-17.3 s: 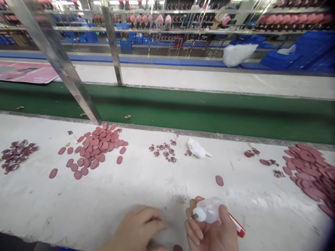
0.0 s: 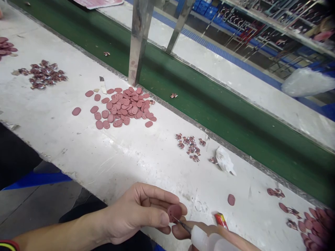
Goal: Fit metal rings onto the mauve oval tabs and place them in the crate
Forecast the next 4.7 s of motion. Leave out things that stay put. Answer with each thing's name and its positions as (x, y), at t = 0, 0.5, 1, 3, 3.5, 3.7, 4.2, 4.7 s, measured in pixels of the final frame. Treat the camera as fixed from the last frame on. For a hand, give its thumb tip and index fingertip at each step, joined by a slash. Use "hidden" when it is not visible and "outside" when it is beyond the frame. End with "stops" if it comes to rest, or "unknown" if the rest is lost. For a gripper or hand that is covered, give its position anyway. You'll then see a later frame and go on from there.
clear plastic glue bottle: hidden hidden (236, 220) (173, 165) stops
mauve oval tab: (175, 213) (176, 212) (172, 204) hidden (181, 218) (182, 219) (187, 216) (189, 216)
left hand: (177, 220)/(178, 200) (176, 218)/(178, 199) (170, 208)/(173, 193) unknown

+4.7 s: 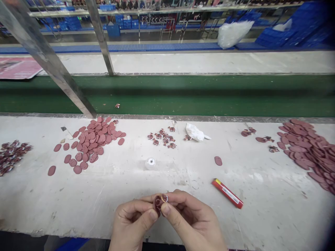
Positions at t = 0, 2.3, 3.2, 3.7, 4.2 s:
clear plastic glue bottle: (151, 164) (151, 164) (151, 164) (151, 164) (140, 153)
mauve oval tab: (158, 204) outside hidden hidden hidden
metal ring fitting: (162, 202) outside hidden hidden hidden
mauve oval tab: hidden hidden (135, 185) (119, 204) (122, 200)
right hand: (161, 202)/(162, 202) outside outside/(253, 250) (163, 162)/(146, 164) (146, 160)/(150, 165)

